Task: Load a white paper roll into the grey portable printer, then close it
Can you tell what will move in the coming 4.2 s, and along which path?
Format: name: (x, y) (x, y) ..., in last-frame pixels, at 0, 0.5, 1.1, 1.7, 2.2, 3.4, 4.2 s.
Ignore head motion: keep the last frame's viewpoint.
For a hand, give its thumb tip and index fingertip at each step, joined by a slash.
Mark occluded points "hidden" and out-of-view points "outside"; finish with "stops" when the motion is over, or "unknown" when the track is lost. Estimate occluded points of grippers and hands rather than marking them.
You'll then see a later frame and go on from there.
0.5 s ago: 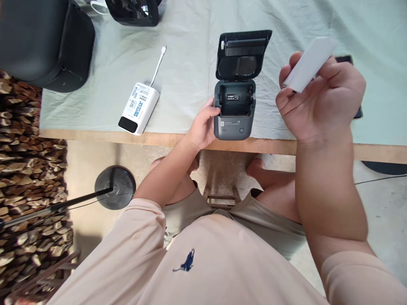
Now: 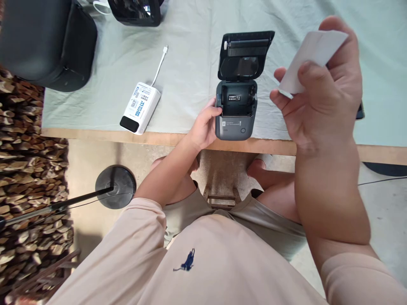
white paper roll with wide black core: (308, 64) (271, 82) (243, 97) (243, 105) (245, 106) (236, 105) (241, 111)
left hand: (224, 103)/(228, 101) (226, 103)/(230, 101) (228, 106)/(230, 101) (230, 108)/(231, 100) (233, 109)/(233, 101) (229, 102)/(230, 101) (238, 123)/(232, 99)

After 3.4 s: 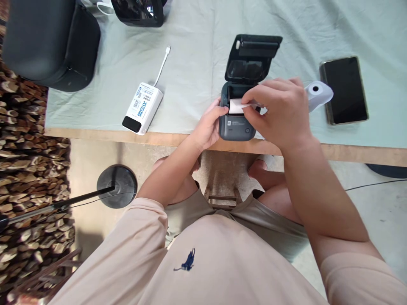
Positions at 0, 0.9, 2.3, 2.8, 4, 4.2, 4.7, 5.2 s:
white paper roll with wide black core: (238, 106) (244, 112) (240, 127) (236, 126) (251, 103) (305, 69) (285, 91) (272, 102)
left hand: (232, 103)/(232, 102) (241, 124)/(235, 100) (219, 98)/(229, 100) (215, 93)/(232, 87) (233, 101)/(239, 96) (225, 92)/(236, 92) stops
right hand: (246, 103)/(242, 109) (268, 87)/(278, 34) unknown

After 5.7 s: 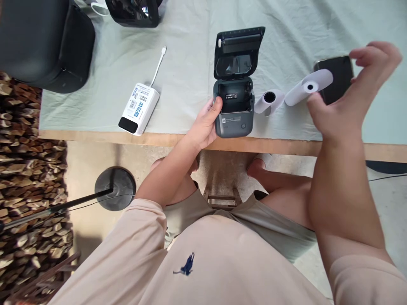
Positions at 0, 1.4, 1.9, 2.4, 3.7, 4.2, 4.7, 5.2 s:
white paper roll with narrow core: (307, 90) (314, 79) (322, 78) (318, 74) (284, 73) (276, 76) (288, 73) (262, 85)
left hand: (221, 92)/(231, 89) (219, 93)/(235, 92) (222, 93)/(233, 87) (222, 93)/(234, 87) (225, 91)/(233, 89) (224, 93)/(234, 95) (229, 93)/(233, 97) (225, 92)/(234, 92)
right hand: (302, 101)/(339, 64) (291, 93)/(315, 79) (303, 88)/(312, 76) (304, 72)/(317, 66) (284, 77)/(286, 62) (259, 91)/(276, 68) (271, 92)/(286, 46) unknown

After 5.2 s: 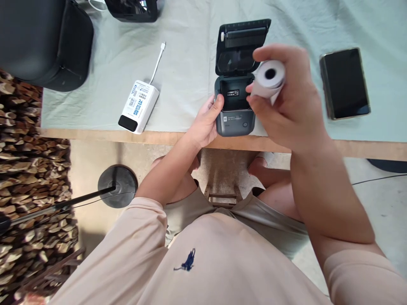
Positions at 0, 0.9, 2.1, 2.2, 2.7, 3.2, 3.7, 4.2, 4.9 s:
white paper roll with narrow core: (264, 80) (230, 96) (233, 94) (232, 95) (231, 97) (232, 99) (234, 100) (241, 106) (242, 122)
left hand: (225, 89)/(235, 89) (225, 82)/(233, 89) (229, 94)/(229, 94) (231, 97)/(229, 94) (225, 91)/(233, 92) (231, 98)/(228, 97) (237, 107)/(228, 96) (241, 128)/(232, 90) (241, 129)/(231, 88)

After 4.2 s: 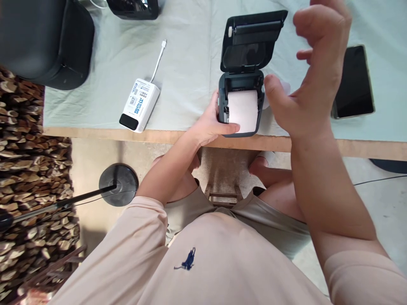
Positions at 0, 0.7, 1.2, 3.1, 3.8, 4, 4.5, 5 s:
white paper roll with narrow core: (243, 104) (243, 121) (237, 129) (241, 102) (306, 51) (344, 54) (312, 76) (291, 84)
left hand: (242, 127)/(234, 88) (242, 128)/(232, 86) (235, 101)/(235, 89) (231, 103)/(235, 95) (225, 100)/(232, 97) (221, 97)/(232, 96) (227, 98)/(237, 92) (228, 99)/(236, 92)
right hand: (270, 82)/(283, 27) (269, 86)/(256, 63) (239, 113)/(240, 77) (253, 95)/(258, 92) (299, 69)/(312, 41) (332, 58)/(334, 48) (294, 94)/(312, 71) (286, 102)/(305, 80)

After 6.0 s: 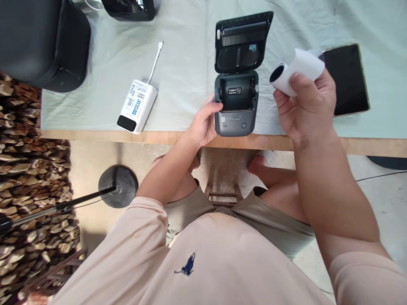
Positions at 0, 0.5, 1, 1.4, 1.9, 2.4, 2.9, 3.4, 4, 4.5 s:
white paper roll with wide black core: (293, 75) (322, 54) (331, 54) (336, 54) (312, 65) (276, 81) (246, 95) (233, 98) (229, 92) (238, 98)
left hand: (224, 99)/(233, 91) (223, 100)/(234, 89) (224, 99)/(233, 92) (224, 100)/(234, 93) (224, 100)/(234, 91) (228, 99)/(231, 95) (233, 103)/(233, 96) (227, 99)/(231, 92) (228, 92)/(230, 89) (235, 120)/(230, 85)
right hand: (284, 82)/(291, 62) (338, 50)/(329, 48) unknown

